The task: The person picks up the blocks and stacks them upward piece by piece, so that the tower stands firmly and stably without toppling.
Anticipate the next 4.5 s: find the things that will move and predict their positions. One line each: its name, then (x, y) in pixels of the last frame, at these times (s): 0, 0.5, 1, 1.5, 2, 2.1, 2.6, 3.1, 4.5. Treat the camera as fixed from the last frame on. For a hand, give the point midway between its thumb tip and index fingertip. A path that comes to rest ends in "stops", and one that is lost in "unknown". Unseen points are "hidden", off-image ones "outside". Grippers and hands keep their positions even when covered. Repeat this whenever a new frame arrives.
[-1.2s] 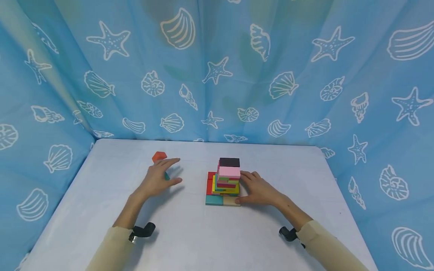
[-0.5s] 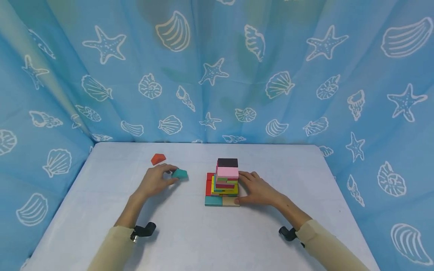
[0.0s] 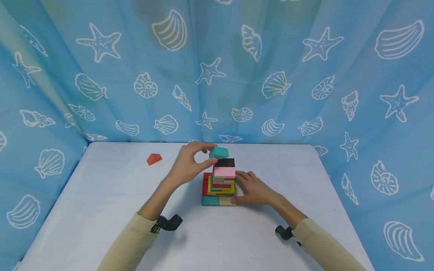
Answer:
teal triangular block: (219, 153) (224, 160) stops
orange triangular block: (154, 159) (154, 159) (154, 159) (154, 159) (154, 159) (154, 158) (172, 151) (217, 165) (225, 171)
left hand: (219, 153) (227, 159) (228, 159) (217, 154) (163, 155) (161, 156) (175, 150) (217, 165) (228, 170)

